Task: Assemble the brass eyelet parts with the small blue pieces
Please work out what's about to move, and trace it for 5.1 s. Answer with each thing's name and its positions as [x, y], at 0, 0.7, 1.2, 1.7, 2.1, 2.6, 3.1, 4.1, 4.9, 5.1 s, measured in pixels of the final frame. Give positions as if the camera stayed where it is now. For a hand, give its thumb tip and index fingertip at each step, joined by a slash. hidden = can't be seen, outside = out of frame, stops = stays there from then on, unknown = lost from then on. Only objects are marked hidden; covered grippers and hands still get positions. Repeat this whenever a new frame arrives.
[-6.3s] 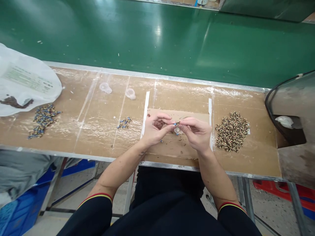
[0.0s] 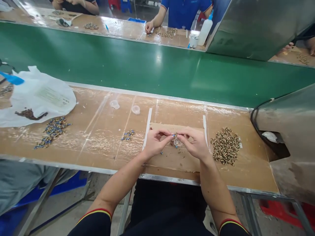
thin wooden toothpick: hidden hidden [196, 128] [183, 139] [179, 144] [179, 142] [178, 141] [179, 140] [190, 135] [188, 136]
small blue piece: [174, 134] [172, 137] [134, 133] hidden hidden hidden hidden hidden hidden hidden
small brass eyelet: [176, 135] [175, 137] [135, 132] hidden hidden hidden hidden hidden hidden hidden
small blue piece: [161, 153] [161, 153] [161, 153] hidden hidden hidden hidden [170, 128] [177, 136] [179, 138]
left hand: [176, 137]/[171, 135] [175, 138]/[173, 139] [133, 133]/[132, 133] [161, 152]/[165, 152] [160, 146]/[158, 149] [160, 146]/[159, 148] [160, 140]/[159, 144] [173, 131]/[173, 126] [178, 138]/[175, 134] [179, 140]/[176, 135]
right hand: [177, 136]/[174, 136] [175, 138]/[172, 139] [201, 128]/[198, 127] [183, 142]/[183, 142] [179, 148]/[179, 146] [178, 142]/[178, 145] [178, 140]/[178, 142] [178, 140]/[178, 142] [195, 134]/[194, 136] [192, 134]/[191, 136]

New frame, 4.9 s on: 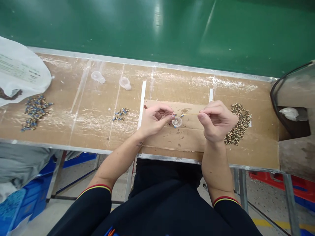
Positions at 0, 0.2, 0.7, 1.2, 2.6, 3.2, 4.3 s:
small blue piece: [175, 115] [177, 117] [177, 118] [177, 118] [166, 108] [168, 114] [171, 118]
left hand: [176, 118]/[172, 113] [178, 120]/[174, 114] [178, 120]/[174, 114] [178, 120]/[174, 115] [167, 111]/[166, 108] [169, 117]/[168, 114] [172, 121]/[170, 118]
right hand: [198, 112]/[196, 114] [195, 113]/[193, 115] [191, 114]/[191, 117] [190, 114]/[190, 117] [225, 112]/[224, 112] [222, 111]/[225, 112] [220, 102]/[219, 99]

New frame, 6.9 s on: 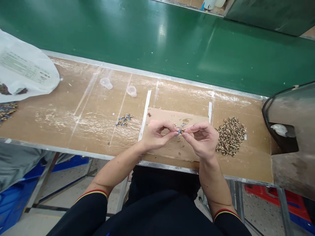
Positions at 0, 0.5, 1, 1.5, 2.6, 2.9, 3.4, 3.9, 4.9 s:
thin wooden toothpick: hidden hidden hidden hidden [199, 123] [184, 131] [180, 133] [180, 132] [191, 128]
small blue piece: hidden hidden hidden hidden [157, 132] [157, 132] [159, 129] [162, 127] [178, 126]
left hand: [180, 134]/[175, 133] [178, 134]/[176, 135] [181, 136]/[181, 124] [181, 134]/[181, 134] [112, 118]/[108, 127] [150, 138]/[149, 140] [154, 129]/[152, 134] [160, 126]/[161, 129] [177, 127]/[179, 126]
right hand: [182, 133]/[189, 130] [181, 133]/[187, 132] [183, 132]/[193, 128] [180, 134]/[187, 132] [199, 124]/[199, 122] [185, 132]/[184, 132] [180, 135]/[180, 137] [179, 133]/[178, 135] [196, 127]/[195, 129]

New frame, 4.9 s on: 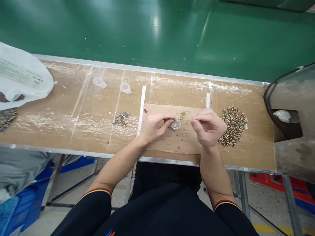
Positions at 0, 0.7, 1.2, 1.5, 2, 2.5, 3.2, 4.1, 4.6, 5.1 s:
thin wooden toothpick: [186, 121] [183, 120] [187, 120] [178, 123] hidden hidden hidden hidden hidden hidden
small blue piece: [174, 120] [176, 121] [176, 121] [172, 118] [167, 113] [168, 113] [177, 121] [176, 121] stops
left hand: [173, 120]/[175, 120] [175, 121]/[176, 121] [175, 121]/[176, 121] [172, 119]/[172, 118] [169, 113]/[167, 112] [168, 113]/[167, 113] [176, 123]/[178, 121] [176, 122]/[177, 122] [177, 123]/[177, 124] [179, 123]/[174, 124]
right hand: [191, 118]/[190, 121] [185, 119]/[186, 121] [193, 118]/[192, 120] [178, 125]/[176, 126] [225, 113]/[223, 114] [215, 120]/[216, 120] [182, 122]/[183, 120] [180, 122]/[185, 114] [179, 124]/[180, 121] [178, 127]/[173, 126]

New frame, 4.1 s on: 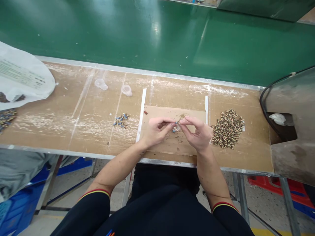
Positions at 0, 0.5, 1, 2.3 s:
right hand: [180, 124]/[184, 116] [178, 126]/[180, 123] [178, 128]/[173, 128] [178, 127]/[185, 121]

